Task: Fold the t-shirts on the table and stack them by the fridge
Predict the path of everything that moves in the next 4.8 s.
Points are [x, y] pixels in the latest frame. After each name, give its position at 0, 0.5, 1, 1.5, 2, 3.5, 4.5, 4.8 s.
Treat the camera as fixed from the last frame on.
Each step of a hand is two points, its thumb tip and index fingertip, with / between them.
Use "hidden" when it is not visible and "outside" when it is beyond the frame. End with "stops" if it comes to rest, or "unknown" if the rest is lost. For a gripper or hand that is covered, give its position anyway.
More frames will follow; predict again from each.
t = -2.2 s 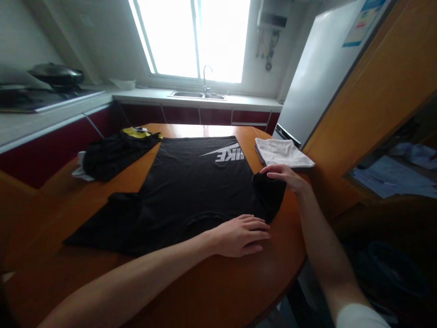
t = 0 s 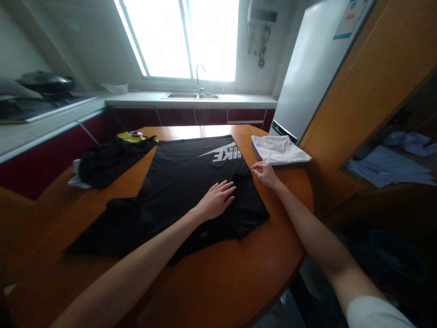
left hand: [234, 198]/[237, 188] [225, 187]/[232, 180] [242, 186]/[244, 175] [239, 190]/[242, 175] [235, 186]/[242, 176] [229, 176]/[237, 174] [241, 187]/[250, 177] [233, 180]/[238, 172]
right hand: [252, 170]/[250, 170] [255, 168]/[252, 169] [258, 170]/[250, 167] [241, 182]/[244, 168] [245, 210]/[241, 190] [246, 148]/[243, 148] [254, 153]/[248, 156] [253, 156]/[247, 157]

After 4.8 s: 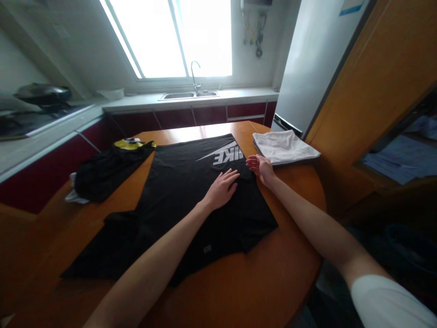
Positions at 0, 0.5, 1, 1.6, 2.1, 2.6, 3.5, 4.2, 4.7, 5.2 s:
left hand: [236, 184]/[241, 175] [242, 193]/[242, 178] [241, 193]/[241, 180] [241, 192]/[241, 178] [240, 191]/[242, 178] [240, 192]/[242, 180] [233, 182]/[241, 177] [239, 189]/[241, 180] stops
right hand: [256, 156]/[250, 158] [252, 160]/[246, 164] [257, 158]/[254, 160] [262, 155]/[257, 159] [263, 152]/[260, 158] [254, 160]/[253, 166] [257, 162]/[256, 169] [252, 166]/[252, 171] [253, 165]/[251, 168] [257, 161]/[254, 165]

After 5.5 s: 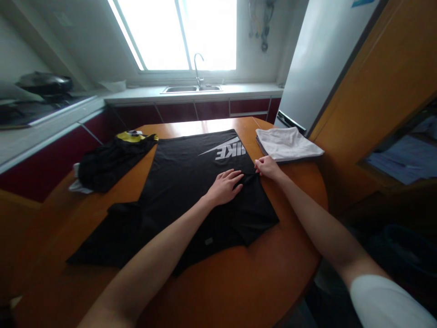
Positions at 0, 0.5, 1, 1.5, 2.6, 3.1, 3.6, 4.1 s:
left hand: [242, 185]/[245, 175] [240, 183]/[245, 177] [240, 183]/[244, 176] [243, 186]/[244, 176] [248, 201]/[256, 187] [245, 204]/[251, 187] stops
right hand: [254, 162]/[255, 169] [250, 160]/[251, 167] [248, 161]/[250, 171] [248, 186]/[254, 195] [255, 159]/[253, 162] [250, 165]/[248, 168] [274, 216]/[272, 212] [280, 220]/[274, 210]

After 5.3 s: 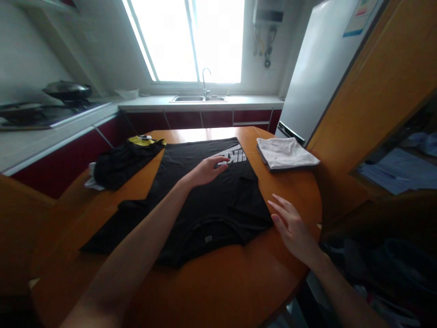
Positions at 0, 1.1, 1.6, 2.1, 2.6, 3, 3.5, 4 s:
black Nike t-shirt: [203, 188] [203, 188] [203, 191] [197, 195] [205, 190] stops
left hand: [230, 166]/[231, 162] [115, 213]/[109, 217] [111, 239]/[101, 243] [108, 217]/[109, 212] [152, 183]/[154, 186] [151, 195]/[154, 193] [155, 198]/[152, 199] [147, 189]/[148, 190]
right hand: [272, 217]/[267, 202] [219, 191]/[218, 179] [154, 266]/[150, 239] [138, 281]/[139, 255] [168, 206]/[167, 207] [170, 216]/[168, 212] [165, 218]/[166, 205] [162, 233]/[160, 220]

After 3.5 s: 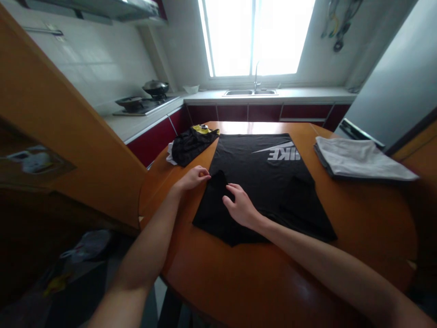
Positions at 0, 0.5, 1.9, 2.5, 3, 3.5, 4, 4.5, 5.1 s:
left hand: [212, 177]/[209, 178] [207, 168]/[207, 169] [227, 184]/[231, 170] [226, 182]/[230, 169] [222, 182]/[224, 172] [238, 188]/[226, 174] [229, 182]/[217, 173] [237, 187]/[228, 175] [237, 187]/[228, 174]
right hand: [224, 196]/[223, 185] [221, 208]/[219, 196] [199, 243]/[205, 223] [203, 256]/[208, 231] [301, 175]/[293, 168] [301, 178]/[296, 171] [300, 179]/[296, 171] [293, 183]/[294, 172] [282, 189]/[289, 176]

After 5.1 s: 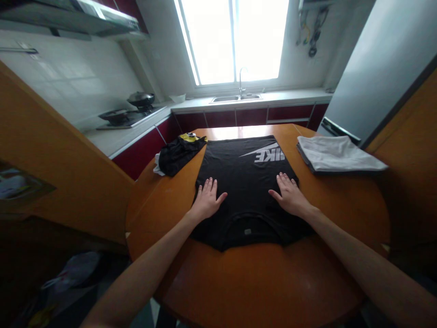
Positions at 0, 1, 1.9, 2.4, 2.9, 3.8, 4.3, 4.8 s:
black Nike t-shirt: [244, 181] [244, 181] [244, 181] [244, 182] [245, 182] [244, 173] [243, 169] [243, 167]
left hand: [226, 193]/[217, 180] [208, 176]/[209, 174] [189, 241]/[196, 239] [183, 235]/[196, 231] [184, 231]/[196, 225] [194, 183]/[196, 181] [204, 171]/[202, 170] [205, 164]/[202, 164]
right hand: [269, 190]/[276, 176] [281, 178]/[276, 169] [309, 228]/[302, 225] [315, 233]/[306, 232] [316, 231]/[311, 234] [295, 174]/[292, 174] [283, 163]/[281, 165] [276, 154]/[274, 155]

